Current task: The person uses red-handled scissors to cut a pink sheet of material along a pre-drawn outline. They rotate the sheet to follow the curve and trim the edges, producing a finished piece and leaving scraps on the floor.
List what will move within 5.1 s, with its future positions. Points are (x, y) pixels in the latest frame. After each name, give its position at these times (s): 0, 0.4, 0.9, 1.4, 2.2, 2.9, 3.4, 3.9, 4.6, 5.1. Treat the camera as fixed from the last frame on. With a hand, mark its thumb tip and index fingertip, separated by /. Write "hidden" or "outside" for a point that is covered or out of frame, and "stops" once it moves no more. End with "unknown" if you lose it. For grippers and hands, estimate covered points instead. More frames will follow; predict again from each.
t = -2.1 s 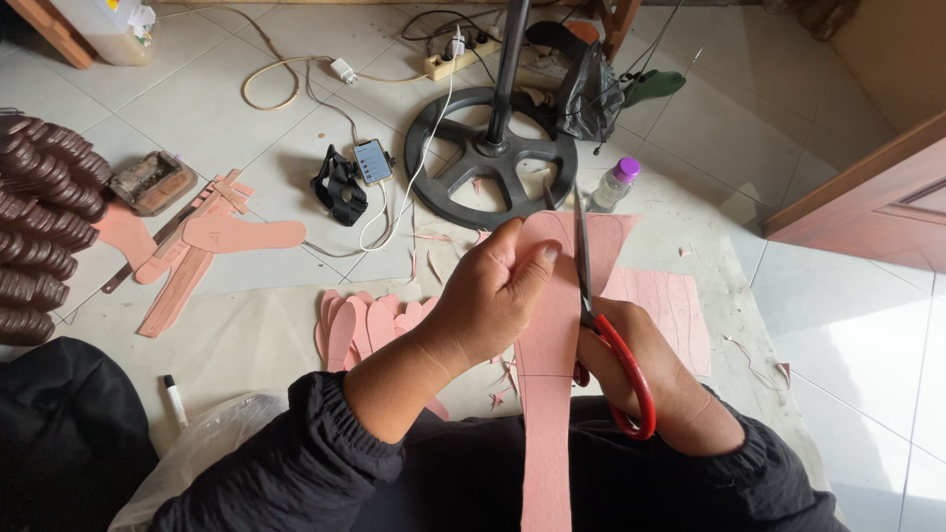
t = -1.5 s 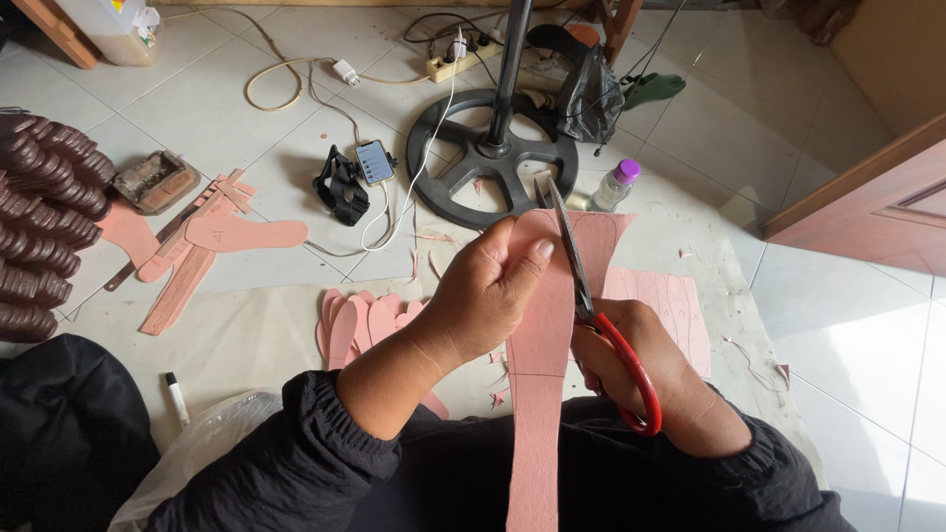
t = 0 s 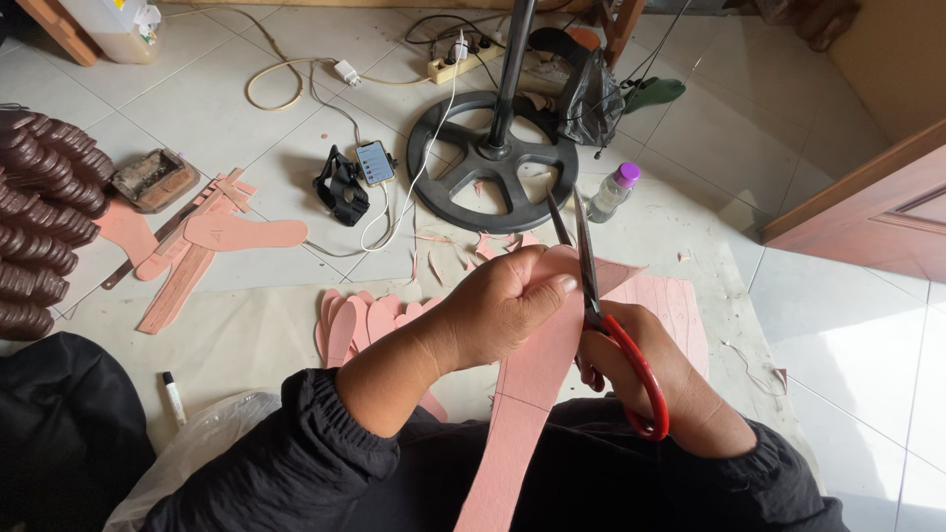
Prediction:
red-handled scissors: (597, 319) (601, 319) (611, 336) (609, 338) (633, 284) (724, 252) (666, 262) (581, 315) (570, 325) (563, 324)
pink insole with rounded ends: (526, 393) (517, 397) (478, 411) (464, 407) (538, 287) (574, 245) (565, 311) (502, 221) (503, 222) (496, 217)
left hand: (569, 282)/(586, 271) (568, 287)/(582, 281) (565, 327)/(591, 312) (560, 327)/(585, 312) (477, 212)/(491, 222) (491, 234)/(501, 225) (544, 309)/(544, 306) (505, 239)/(500, 222) (508, 236)/(500, 229) (501, 230)/(490, 230)
right hand: (585, 345)/(583, 361) (592, 346)/(598, 368) (600, 369)/(612, 379) (600, 373)/(618, 385) (602, 295)/(588, 314) (680, 265)/(654, 270) (618, 282)/(615, 279) (558, 346)/(559, 334) (543, 365)/(556, 356) (547, 364)/(555, 355)

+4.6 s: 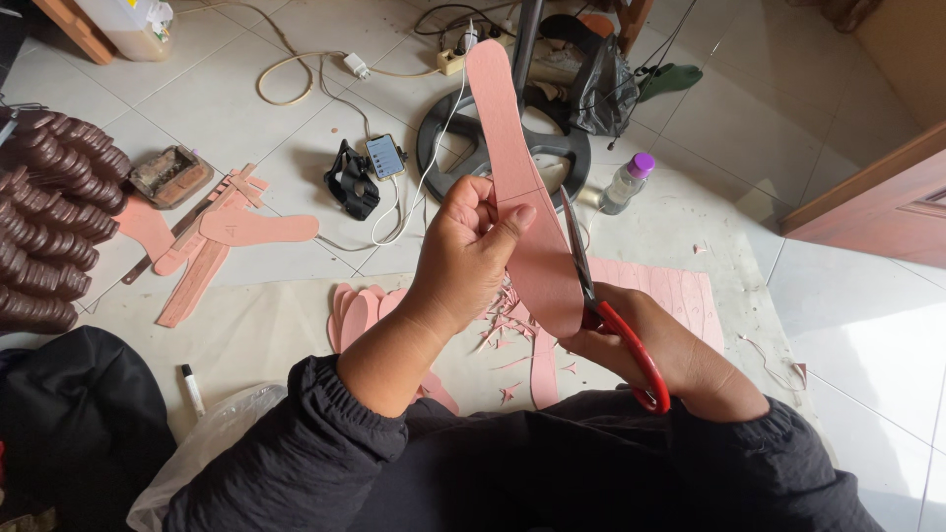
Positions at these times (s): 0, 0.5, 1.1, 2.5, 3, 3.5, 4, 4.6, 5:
pink insole with rounded ends: (522, 195) (515, 190) (514, 181) (515, 196) (512, 197) (514, 197) (513, 198) (525, 217) (532, 227)
left hand: (528, 208)/(519, 202) (521, 203)/(509, 204) (520, 194)/(509, 195) (522, 212)/(510, 210) (519, 211)/(502, 214) (521, 208)/(507, 211) (517, 204)/(505, 207) (531, 220)/(522, 220) (539, 235)/(532, 228)
right hand: (564, 342)/(577, 334) (568, 341)/(576, 332) (578, 323)/(579, 325) (572, 327)/(579, 338) (575, 328)/(581, 343) (580, 325)/(584, 343) (577, 323)/(581, 343) (582, 323)/(584, 338) (589, 328)/(583, 339)

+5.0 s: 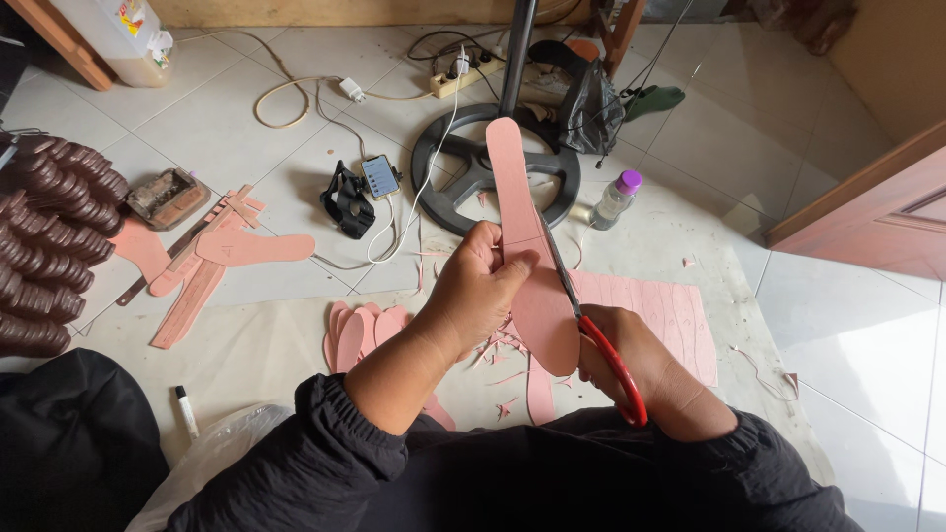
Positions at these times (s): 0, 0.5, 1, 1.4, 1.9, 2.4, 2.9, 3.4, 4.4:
red-handled scissors: (579, 316) (576, 317) (573, 319) (600, 318) (600, 315) (599, 315) (596, 322) (592, 324) (583, 310)
pink insole with rounded ends: (526, 247) (525, 249) (522, 250) (538, 257) (551, 265) (546, 264) (548, 299) (545, 293) (550, 307)
left hand: (534, 255)/(526, 247) (529, 256)/(522, 250) (527, 256)/(522, 250) (537, 268)/(558, 265) (555, 282)/(572, 283) (550, 279)/(564, 280) (537, 277)/(547, 281) (535, 276)/(545, 274) (522, 264)/(530, 262)
right hand: (584, 345)/(578, 355) (583, 349)/(581, 365) (575, 345)/(576, 366) (581, 347)/(589, 372) (590, 359)/(588, 359) (582, 353)/(591, 372) (582, 381)/(581, 369) (590, 377)/(589, 372) (582, 385)/(588, 374)

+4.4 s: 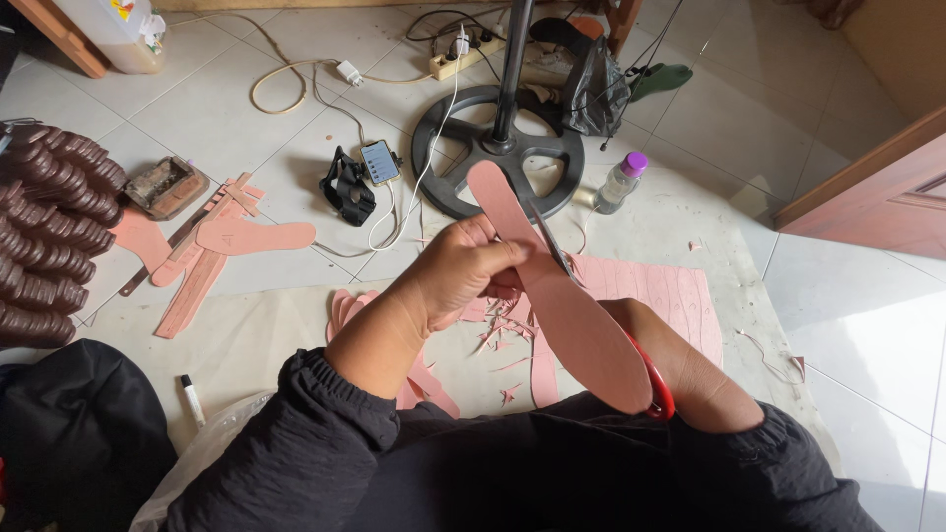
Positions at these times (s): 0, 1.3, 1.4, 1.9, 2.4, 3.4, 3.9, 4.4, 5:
red-handled scissors: (587, 291) (566, 264) (565, 263) (625, 268) (636, 315) (612, 325) (629, 319) (667, 336) (634, 262)
pink insole with rounded ends: (553, 288) (563, 294) (561, 294) (513, 252) (393, 299) (380, 313) (407, 313) (407, 313) hidden
pink outlined strip with flared end: hidden hidden hidden (475, 274) (475, 274) (475, 274) (475, 274) (478, 263) (530, 158)
left hand: (523, 245)/(532, 242) (539, 256)/(548, 256) (540, 253)/(548, 256) (488, 218)/(494, 203) (394, 281)/(391, 277) (404, 346)/(404, 345) (440, 366)/(447, 358) (475, 312)/(462, 277) (509, 208)/(521, 201)
right hand: (585, 367)/(592, 356) (584, 352)/(592, 356) (575, 351)/(583, 352) (628, 250)/(596, 268) (616, 338)/(631, 351) (594, 350)/(614, 366) (606, 344)/(630, 361) (640, 350)/(653, 361) (610, 272)/(615, 298)

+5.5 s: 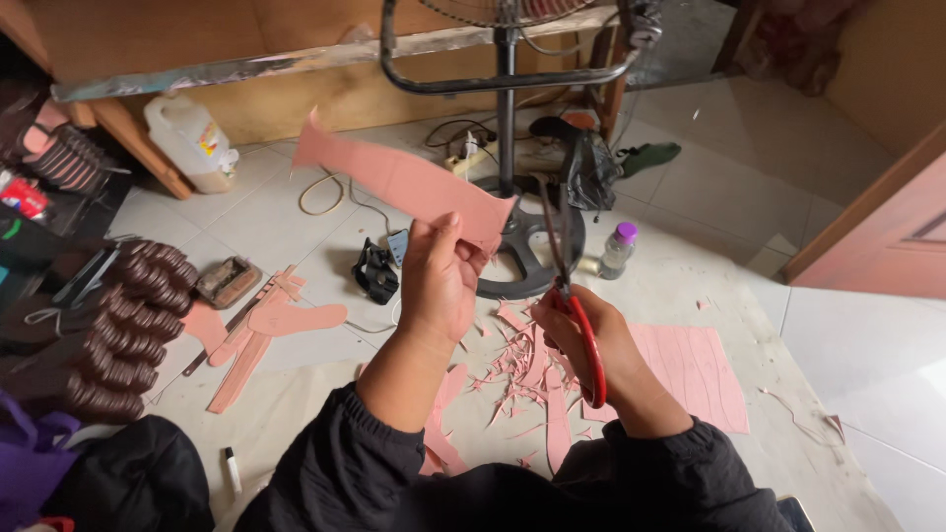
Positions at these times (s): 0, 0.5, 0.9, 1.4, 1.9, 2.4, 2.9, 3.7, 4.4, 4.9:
red-handled scissors: (565, 291) (552, 312) (553, 303) (548, 308) (552, 307) (556, 315) (553, 319) (553, 322) (558, 326) (563, 325)
pink outlined strip with flared end: (406, 182) (417, 224) (421, 234) (414, 249) (406, 249) (409, 243) (408, 239) (423, 240) (432, 242) (435, 239)
left hand: (460, 216)/(462, 197) (502, 263)/(504, 251) (507, 257)/(508, 248) (501, 264)/(507, 259) (498, 266)/(504, 260) (496, 268)/(502, 260) (491, 271)/(501, 260) (498, 281)/(508, 272) (507, 291)/(522, 280) (508, 289)/(518, 275)
right hand: (537, 310)/(544, 320) (530, 343)/(531, 333) (530, 333)/(531, 322) (531, 329)/(533, 335) (541, 335)/(545, 344) (545, 339)/(552, 349) (541, 339)/(553, 357) (538, 349)/(553, 348) (545, 347)/(553, 357) (551, 350)/(560, 357)

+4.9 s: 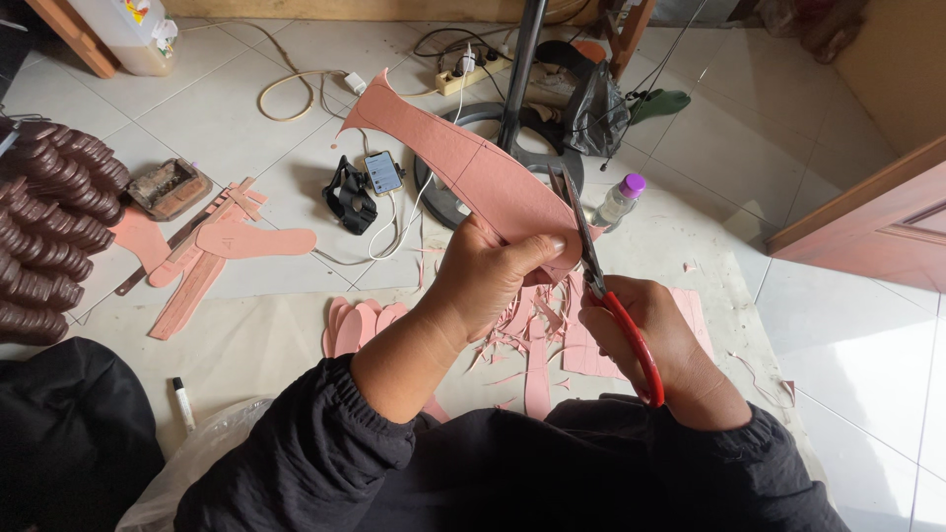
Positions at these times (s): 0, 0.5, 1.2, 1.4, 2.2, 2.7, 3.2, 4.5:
red-handled scissors: (599, 287) (592, 284) (588, 289) (586, 288) (578, 288) (578, 286) (615, 263) (587, 297)
pink outlined strip with flared end: (473, 168) (468, 166) (484, 172) (482, 175) (496, 179) (495, 178) (533, 189) (518, 206)
left hand: (551, 242)/(561, 225) (545, 237)/(560, 223) (550, 256)/(564, 241) (549, 257)/(560, 241) (545, 267)/(556, 244) (546, 263)/(552, 239) (568, 305)/(572, 275) (529, 217)/(533, 189)
right hand: (584, 314)/(589, 322) (584, 310)/(592, 328) (576, 318)/(577, 326) (577, 317)/(580, 331) (571, 318)/(570, 335) (571, 313)/(572, 334) (580, 283)/(570, 285) (567, 326)/(560, 323)

